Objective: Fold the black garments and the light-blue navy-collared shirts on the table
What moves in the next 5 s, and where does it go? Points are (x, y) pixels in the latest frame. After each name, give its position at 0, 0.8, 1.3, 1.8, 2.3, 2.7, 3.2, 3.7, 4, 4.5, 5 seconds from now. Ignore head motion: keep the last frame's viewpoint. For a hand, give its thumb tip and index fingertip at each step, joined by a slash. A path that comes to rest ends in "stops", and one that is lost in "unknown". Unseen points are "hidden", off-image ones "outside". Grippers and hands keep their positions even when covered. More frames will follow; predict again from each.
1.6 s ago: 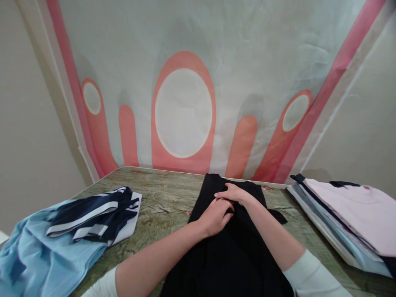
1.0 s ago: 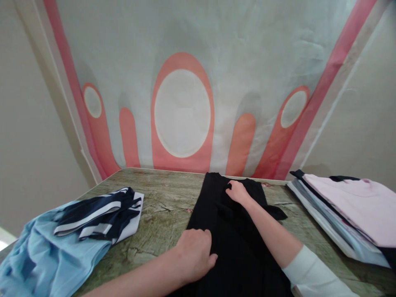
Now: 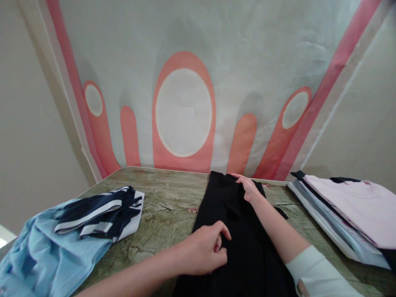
black t-shirt: (236, 233) (237, 235) (234, 232) (238, 233) (242, 230) (246, 233) (251, 241) (251, 243) (251, 243) (250, 243) (248, 241)
left hand: (224, 253)/(230, 242) (216, 225)/(217, 209) (219, 201)/(219, 192) (219, 198)/(214, 187) (211, 183)/(209, 176) (210, 182)/(208, 176) (224, 202)/(218, 189) (217, 199)/(215, 189) (228, 209)/(227, 200) (231, 214)/(230, 200) (231, 214)/(233, 201)
right hand: (237, 183)/(231, 174) (242, 194)/(242, 182) (230, 186)/(229, 182) (219, 193)/(218, 184) (219, 194)/(215, 184) (232, 190)/(228, 182) (246, 200)/(244, 202) (247, 202)/(246, 206) (248, 203)/(245, 205) (251, 201)/(249, 200) (252, 205)/(244, 201)

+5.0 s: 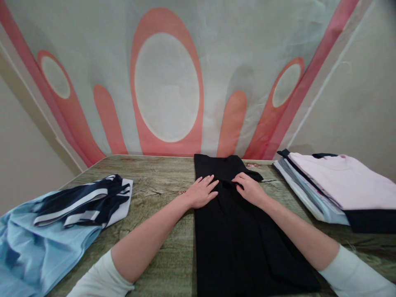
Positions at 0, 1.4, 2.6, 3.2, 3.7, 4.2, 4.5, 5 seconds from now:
black t-shirt: (234, 216) (222, 212) (226, 211) (222, 210) (226, 208) (213, 211) (212, 209) (212, 208)
right hand: (239, 185)/(231, 181) (245, 274)/(231, 255) (242, 179)/(239, 173) (246, 167)/(241, 167) (263, 156)/(254, 161) (221, 165)/(213, 169) (226, 174)/(222, 174) (236, 171)/(231, 170)

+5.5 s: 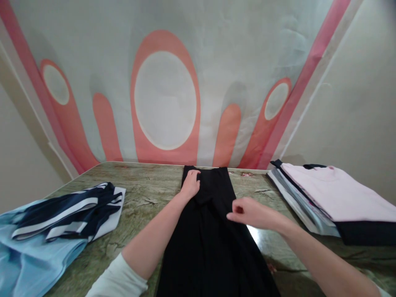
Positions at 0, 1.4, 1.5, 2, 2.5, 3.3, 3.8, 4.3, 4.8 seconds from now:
black t-shirt: (207, 224) (205, 227) (205, 227) (206, 226) (207, 226) (209, 215) stops
left hand: (198, 181)/(201, 173) (197, 173)/(196, 171) (197, 173)/(197, 171) (209, 180)/(211, 175) (226, 203)/(226, 190) (199, 181)/(199, 173) (194, 176)/(194, 170) (195, 177)/(193, 170) (195, 179)/(198, 176)
right hand: (230, 217)/(238, 220) (229, 292)/(214, 291) (233, 293)/(219, 295) (232, 260)/(217, 257) outside/(216, 245) (225, 169)/(223, 165) (228, 168)/(226, 166) (230, 169)/(229, 168) (231, 171)/(231, 169)

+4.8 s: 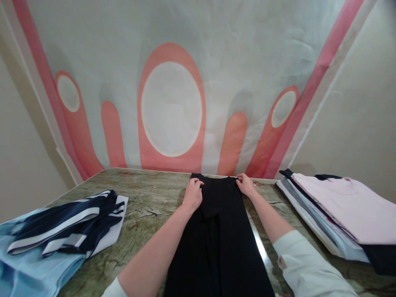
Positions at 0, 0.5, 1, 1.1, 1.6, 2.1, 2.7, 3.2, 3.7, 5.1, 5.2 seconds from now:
black t-shirt: (217, 231) (216, 232) (216, 232) (216, 232) (216, 233) (216, 234) (215, 235) (216, 237) (214, 235) (214, 241) (212, 238)
left hand: (200, 189)/(204, 185) (220, 201)/(219, 192) (219, 201)/(219, 192) unknown
right hand: (238, 180)/(237, 177) (236, 184)/(239, 178) (240, 183)/(240, 178) (239, 183)/(238, 177) (243, 187)/(239, 183) (230, 188)/(229, 180) (238, 186)/(236, 181) (229, 187)/(228, 180) (232, 193)/(232, 185) (268, 295)/(248, 262) outside/(249, 284)

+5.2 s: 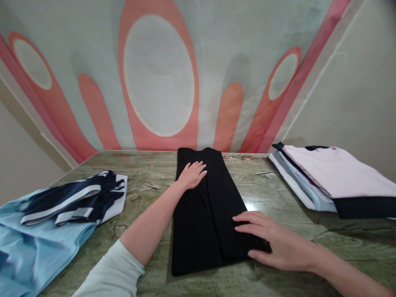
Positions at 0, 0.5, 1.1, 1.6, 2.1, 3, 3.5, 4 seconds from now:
black t-shirt: (207, 204) (209, 202) (219, 201) stops
right hand: (256, 255)/(237, 232) (269, 238)/(244, 228) (280, 218)/(265, 207) (281, 219)/(269, 210) (273, 224)/(259, 217) (265, 225)/(255, 201) (235, 194)/(230, 178) (243, 197)/(241, 182)

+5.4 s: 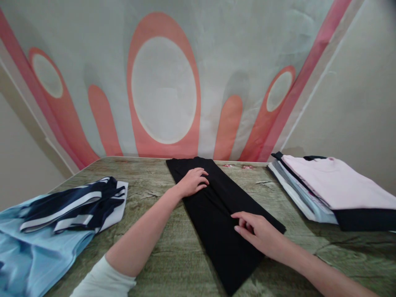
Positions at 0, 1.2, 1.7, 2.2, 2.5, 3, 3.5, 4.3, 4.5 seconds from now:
left hand: (208, 187)/(209, 185) (208, 185)/(208, 186) (207, 185)/(208, 186) (208, 185)/(208, 186) (207, 185)/(208, 185) (210, 185)/(208, 184) (215, 188)/(212, 188) (220, 230)/(221, 222) (221, 230)/(218, 225)
right hand: (237, 227)/(231, 220) (241, 237)/(232, 219) (246, 231)/(239, 223) (243, 233)/(236, 226) (247, 228)/(240, 223) (247, 227)/(242, 224) (248, 228)/(243, 224) (245, 215)/(236, 201) (244, 216)/(235, 200)

